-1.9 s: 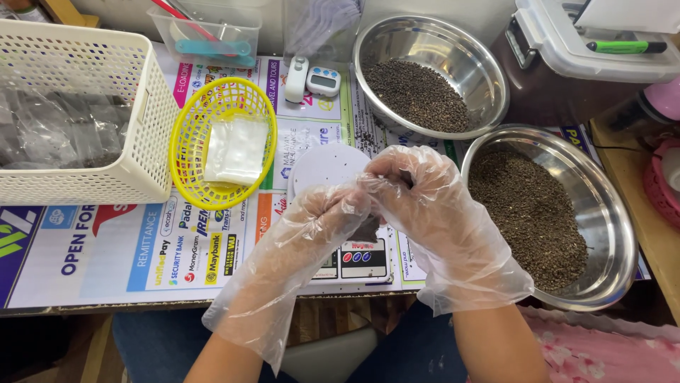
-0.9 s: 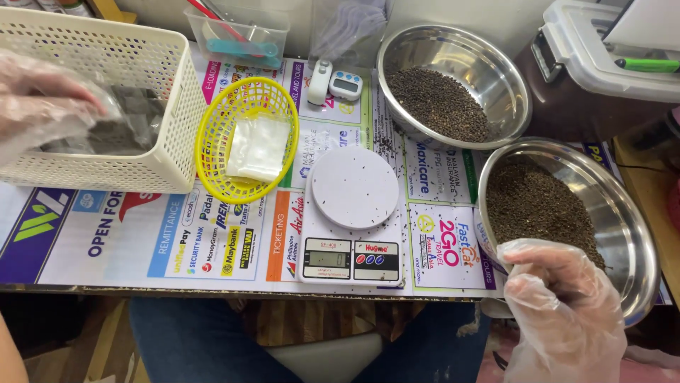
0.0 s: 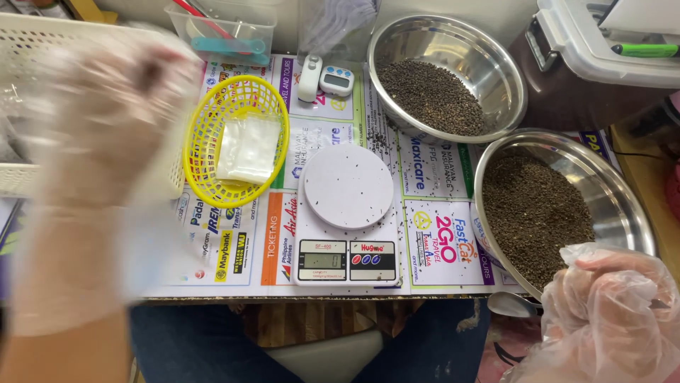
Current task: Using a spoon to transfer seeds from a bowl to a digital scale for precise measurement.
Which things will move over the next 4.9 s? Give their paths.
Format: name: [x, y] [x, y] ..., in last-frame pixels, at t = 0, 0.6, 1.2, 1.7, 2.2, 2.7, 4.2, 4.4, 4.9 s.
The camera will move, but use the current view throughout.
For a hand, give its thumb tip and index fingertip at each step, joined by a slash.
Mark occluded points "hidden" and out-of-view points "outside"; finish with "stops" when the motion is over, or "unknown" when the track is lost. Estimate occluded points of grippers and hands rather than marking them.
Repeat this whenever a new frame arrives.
small clear plastic bag: hidden hidden hidden hidden hidden hidden [376, 258] [374, 296] [396, 266]
metal spoon: [525, 309] [490, 320] [475, 326] [479, 323] [480, 322] [481, 326] hidden hidden [411, 335]
left hand: [171, 59]/[178, 80] [228, 115]/[226, 138] [225, 114]/[224, 122] [224, 114]/[221, 127] [255, 115]/[251, 116] [238, 115]/[242, 127] [377, 252]/[348, 262] [364, 289]/[342, 300] [373, 284]/[374, 229]
right hand: [610, 281]/[586, 273] [521, 284]/[503, 271] [479, 270]/[464, 270] [481, 258]/[468, 260] [483, 256]/[469, 256] [480, 258]/[465, 258] [412, 299]/[418, 252] [385, 296]/[394, 315] [397, 281]/[400, 294]

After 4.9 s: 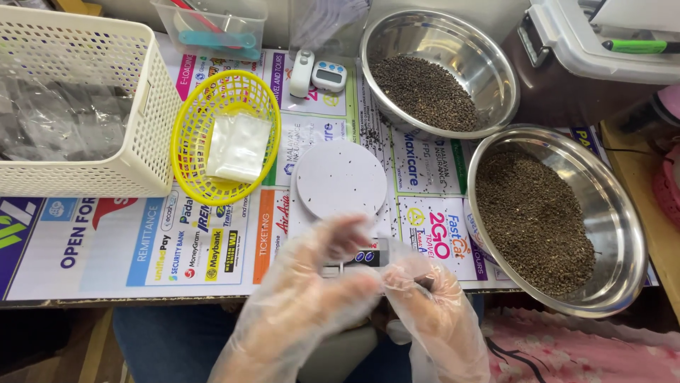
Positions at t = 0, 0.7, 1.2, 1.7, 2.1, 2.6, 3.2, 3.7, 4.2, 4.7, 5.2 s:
small clear plastic bag: [389, 261] [340, 251] [342, 245] [358, 260] [356, 270] [367, 276] [329, 233] [361, 233] [342, 208] [342, 191] [355, 206]
metal spoon: [404, 330] [449, 305] [471, 238] [488, 265] [475, 262] [429, 266] [420, 225] [436, 223] [580, 183] [566, 181] [561, 222]
left hand: [365, 279]/[367, 224] [341, 236]/[322, 275] [346, 238]/[320, 273] [357, 256]/[319, 285] [361, 262]/[325, 295] [392, 289]/[390, 299] [337, 238]/[359, 218] [388, 236]/[371, 206] [368, 226]/[353, 201] [363, 210]/[356, 185] [378, 226]/[367, 189]
right hand: [390, 276]/[393, 289] [520, 296]/[464, 270] [516, 266]/[516, 247] [573, 279]/[541, 263] [534, 264]/[522, 249] [468, 252]/[453, 240] [453, 198]/[424, 213] [465, 205]/[438, 213] [648, 180]/[636, 173] [601, 170]/[592, 174] outside/[643, 224]

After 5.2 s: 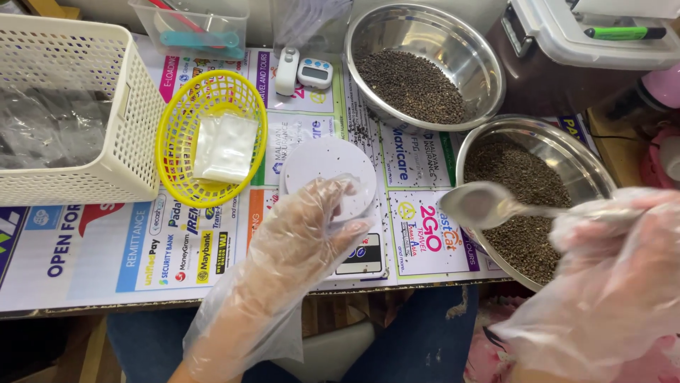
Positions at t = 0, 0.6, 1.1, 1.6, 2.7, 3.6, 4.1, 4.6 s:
small clear plastic bag: [344, 204] [355, 224] [356, 228] [359, 229] [354, 262] [358, 248] [358, 242] [356, 238]
metal spoon: [547, 212] [510, 236] [473, 230] [422, 213] hidden hidden [497, 281] [411, 228]
left hand: [367, 223]/[355, 186] [371, 237]/[360, 196] [368, 247]/[361, 195] [389, 251]/[362, 200] [361, 235]/[366, 257] [367, 252]/[365, 209] [362, 241]/[362, 210] [364, 243]/[356, 191]
right hand: [665, 210]/[627, 210] [618, 220]/[581, 232] [537, 216]/[530, 197] [471, 198]/[463, 190] [419, 233]/[411, 203] [357, 247]/[363, 249] [646, 337]/[625, 338] [472, 214]/[429, 204]

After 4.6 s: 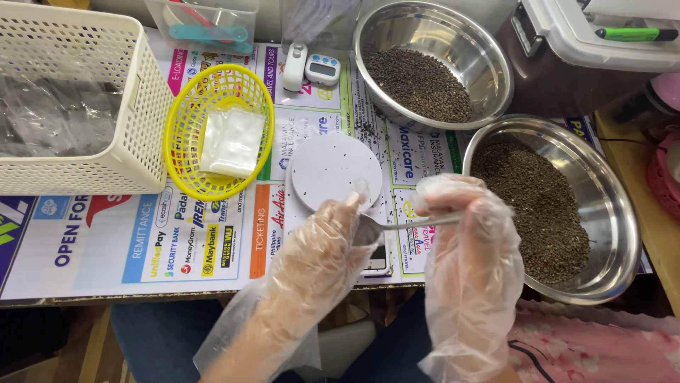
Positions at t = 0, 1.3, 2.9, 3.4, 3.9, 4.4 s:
small clear plastic bag: [361, 234] [342, 219] [343, 203] [332, 172] [336, 176] [340, 181]
metal spoon: [420, 223] [435, 210] [588, 161] [544, 182] [551, 180] [550, 180]
left hand: [369, 240]/[363, 187] [352, 247]/[364, 195] [366, 223]/[345, 189] [352, 187]/[335, 158] [353, 193]/[337, 163] [361, 197]/[345, 169]
right hand: [482, 210]/[438, 200] [466, 198]/[428, 188] [621, 155]/[597, 169] [574, 177]/[565, 178] [592, 178]/[580, 179] [587, 181]/[576, 178]

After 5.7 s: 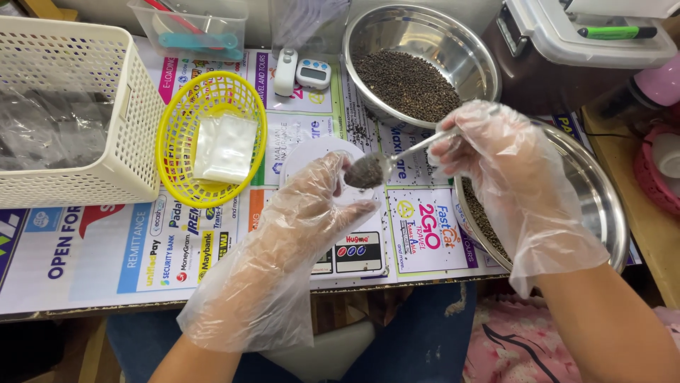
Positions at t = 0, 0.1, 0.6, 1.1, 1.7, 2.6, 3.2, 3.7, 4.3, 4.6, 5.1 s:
small clear plastic bag: [351, 189] [350, 183] [333, 166] [330, 173] [323, 173] [320, 177] [330, 184] [337, 176] [327, 185] stops
metal spoon: [418, 147] [419, 134] [423, 138] [538, 158] [539, 174] [541, 167] [444, 140] [415, 136] [415, 163] [431, 167] [437, 168]
left hand: [373, 203]/[357, 175] [378, 196]/[361, 158] [359, 183]/[344, 130] [350, 188]/[342, 153] [338, 185]/[329, 153] [340, 190]/[330, 156] [344, 196]/[337, 162] [349, 195]/[342, 154] [296, 178]/[285, 149] [240, 187]/[241, 191] [229, 194]/[228, 203]
right hand: [460, 115]/[444, 129] [455, 99]/[441, 117] [451, 121]/[432, 134] [562, 146]/[558, 148] [575, 168]/[564, 170] [581, 157]/[574, 162] [495, 113]/[481, 127] [447, 105]/[436, 121] [454, 146]/[441, 154] [471, 154]/[457, 158] [485, 159]/[465, 160]

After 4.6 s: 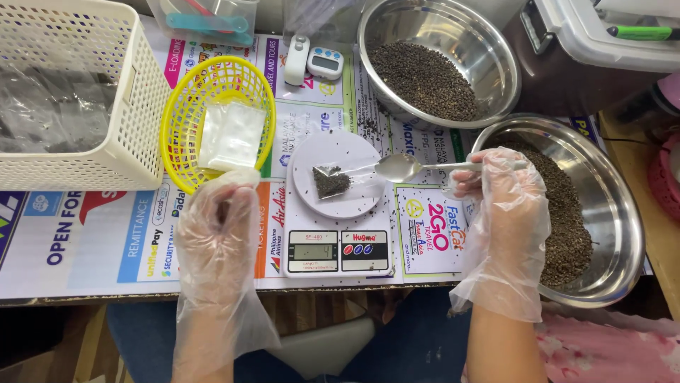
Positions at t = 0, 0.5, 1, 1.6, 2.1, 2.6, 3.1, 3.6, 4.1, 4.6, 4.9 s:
small clear plastic bag: [338, 179] [338, 179] [338, 179] [336, 179] [333, 180] [338, 181] [337, 181] [324, 187] [324, 187] [341, 176] [342, 174]
metal spoon: [444, 166] [450, 167] [435, 167] [573, 191] [556, 197] [518, 156] [429, 163] [456, 172] [459, 173] [416, 160] [408, 162]
left hand: [248, 179]/[249, 184] [236, 186]/[234, 195] [349, 204]/[328, 150] [349, 194]/[336, 149] [352, 194]/[339, 151] [357, 193]/[345, 152] [357, 195]/[345, 148] [236, 195]/[240, 190] [287, 202]/[278, 180] [343, 197]/[329, 153] [359, 176]/[363, 154]
right hand: [487, 155]/[472, 158] [501, 160]/[480, 161] [484, 151]/[465, 156] [609, 187]/[601, 183] [599, 193]/[587, 194] [573, 145]/[560, 152] [471, 156]/[451, 156] [507, 170]/[488, 173] [515, 175]/[496, 175] [477, 142]/[453, 151] [456, 151]/[429, 159]

